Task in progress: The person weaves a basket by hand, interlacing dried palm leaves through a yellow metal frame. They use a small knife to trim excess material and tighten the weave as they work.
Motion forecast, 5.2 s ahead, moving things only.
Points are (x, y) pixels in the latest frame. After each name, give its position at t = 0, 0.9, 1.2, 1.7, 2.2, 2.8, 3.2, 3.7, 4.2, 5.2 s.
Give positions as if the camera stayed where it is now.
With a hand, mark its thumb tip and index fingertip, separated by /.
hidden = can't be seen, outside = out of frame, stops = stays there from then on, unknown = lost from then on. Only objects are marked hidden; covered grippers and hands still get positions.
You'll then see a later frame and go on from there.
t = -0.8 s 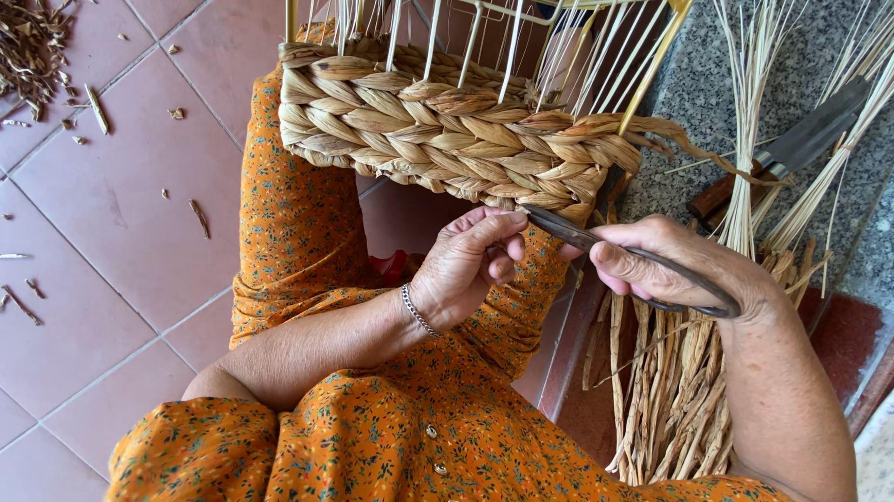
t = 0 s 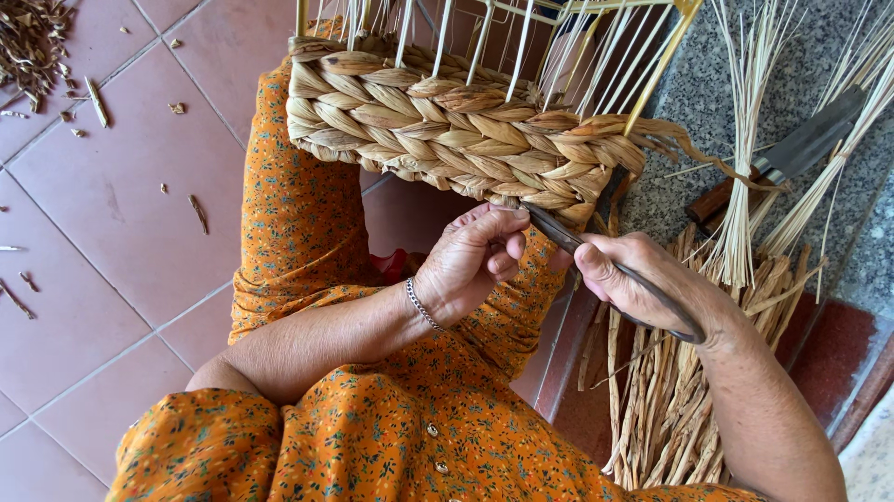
woven basket on yellow metal frame: (465, 109) (465, 109) (465, 109) (465, 109) (465, 109) (465, 109) (465, 109) (457, 117) (454, 116) (430, 93)
dark metal scissors: (608, 268) (591, 277) (552, 265) (506, 206) (500, 198) (507, 224) (596, 301) (661, 258) (654, 201) (673, 193)
left hand: (516, 215)/(512, 227) (466, 227)/(475, 240) (391, 169)/(402, 171) (401, 160)/(401, 171) (396, 165)/(396, 174) (424, 209)/(425, 226) (374, 207)/(368, 191) (356, 175)/(373, 162) (558, 190)/(586, 163) (576, 139)/(566, 162)
right hand: (587, 254)/(590, 283) (563, 290)/(548, 256) (532, 279)/(523, 231) (490, 218)/(487, 188) (478, 204)/(471, 190) (472, 244)/(464, 196) (569, 319)/(565, 259) (637, 243)/(648, 226) (645, 207)/(679, 171) (651, 276)/(642, 277)

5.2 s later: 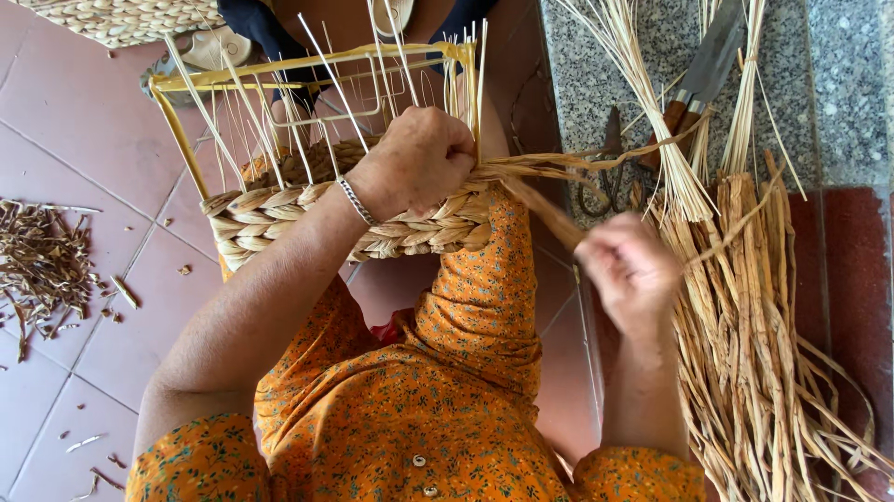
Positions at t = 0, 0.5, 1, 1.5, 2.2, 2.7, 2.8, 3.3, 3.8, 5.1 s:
woven basket on yellow metal frame: (335, 170) (330, 181) (254, 162) (252, 155) (382, 139) (388, 126) (378, 118) (364, 126) (381, 140) (360, 190)
left hand: (461, 153)/(467, 174) (492, 161)/(452, 177) (142, 155)/(152, 181) (57, 198)/(71, 210) (239, 204)/(203, 184) (250, 200)/(253, 189) (250, 208)/(249, 190) (245, 215)/(241, 199) (247, 221)/(239, 216) (241, 249)/(234, 249)
right hand: (591, 236)/(588, 240) (519, 155)/(544, 164) (435, 129)/(461, 137) (386, 104)/(400, 106) (468, 95)/(483, 79) (310, 174)/(318, 169) (284, 155)/(294, 160) (310, 176)/(314, 173) (321, 219)/(337, 212) (692, 256)/(714, 257)

